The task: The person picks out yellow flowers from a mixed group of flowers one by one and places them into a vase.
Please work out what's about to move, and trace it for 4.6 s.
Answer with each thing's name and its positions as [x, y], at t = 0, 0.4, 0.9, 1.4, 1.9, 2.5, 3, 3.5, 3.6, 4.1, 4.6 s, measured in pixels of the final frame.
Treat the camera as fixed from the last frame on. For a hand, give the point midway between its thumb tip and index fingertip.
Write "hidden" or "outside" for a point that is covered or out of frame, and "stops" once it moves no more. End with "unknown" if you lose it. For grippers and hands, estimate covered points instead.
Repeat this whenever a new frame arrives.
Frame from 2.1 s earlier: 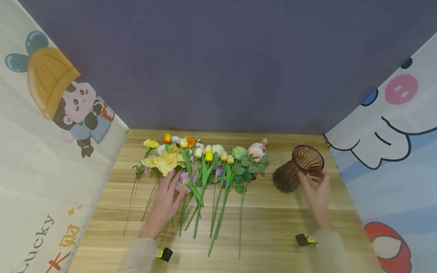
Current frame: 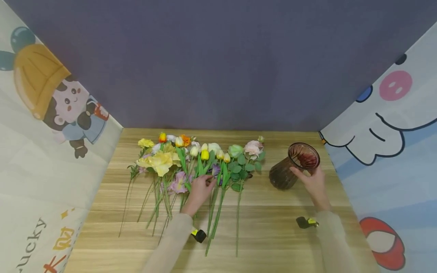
cream-yellow tulip: [220, 174] [220, 174] [220, 175] [222, 174] [224, 171] [227, 161] [232, 147] [239, 132] [241, 130] [249, 121] [256, 116]
left hand: [217, 179] [221, 180] [222, 181] [222, 180] [224, 176] [229, 164] [236, 150] [244, 134] [245, 131] [256, 122] [263, 117]

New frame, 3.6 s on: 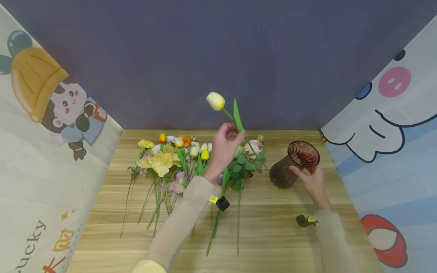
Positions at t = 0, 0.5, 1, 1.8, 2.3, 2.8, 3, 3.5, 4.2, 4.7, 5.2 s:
cream-yellow tulip: [240, 129] [249, 120] [256, 115] [276, 128] [283, 138] [294, 154] stops
left hand: [245, 130] [255, 121] [262, 116] [281, 129] [288, 140] [288, 147] [284, 152] [275, 168] [265, 179] [255, 184] [245, 186]

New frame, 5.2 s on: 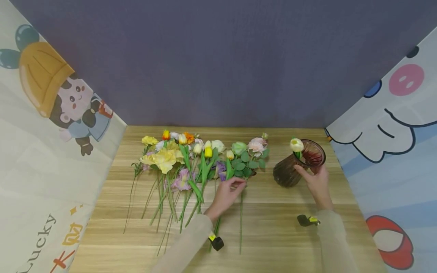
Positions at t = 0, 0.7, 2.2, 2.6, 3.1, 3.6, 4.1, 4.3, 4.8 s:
cream-yellow tulip: [229, 174] [229, 174] [230, 179] [232, 180] [234, 178] [237, 173] [239, 165] [241, 161] [246, 151]
left hand: [248, 185] [235, 184] [231, 182] [233, 180] [234, 178] [237, 174] [241, 164] [242, 160] [249, 151]

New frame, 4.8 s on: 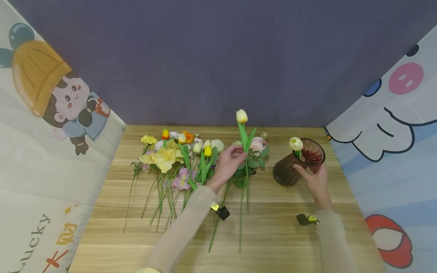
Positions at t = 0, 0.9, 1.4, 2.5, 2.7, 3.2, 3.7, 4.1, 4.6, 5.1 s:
cream-yellow tulip: [246, 151] [255, 131] [253, 117] [271, 113] [276, 117] [285, 132] [292, 138] stops
left hand: [249, 150] [257, 129] [255, 117] [275, 112] [280, 117] [288, 134] [284, 158] [279, 170] [269, 177] [260, 181]

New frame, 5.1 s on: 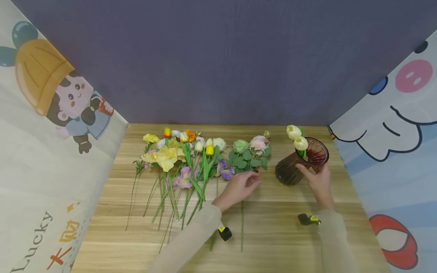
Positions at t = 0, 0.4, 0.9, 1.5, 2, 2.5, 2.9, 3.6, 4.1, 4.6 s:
bright yellow tulip: [206, 175] [206, 175] [206, 175] [206, 175] [206, 175] [208, 169] [208, 169] [210, 167] [213, 163] [216, 155]
left hand: [263, 180] [248, 182] [231, 180] [214, 176] [207, 170] [207, 168] [209, 169] [209, 165] [208, 157] [215, 153]

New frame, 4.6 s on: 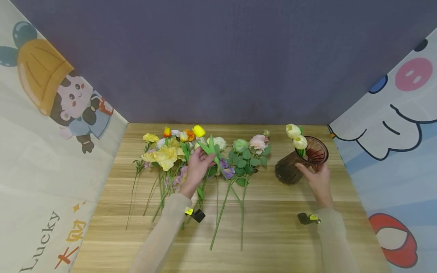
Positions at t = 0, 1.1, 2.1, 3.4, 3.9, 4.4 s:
bright yellow tulip: [214, 156] [229, 139] [246, 130] [279, 141] [290, 141] [298, 141]
left hand: [215, 152] [227, 133] [245, 125] [278, 138] [290, 142] [283, 164]

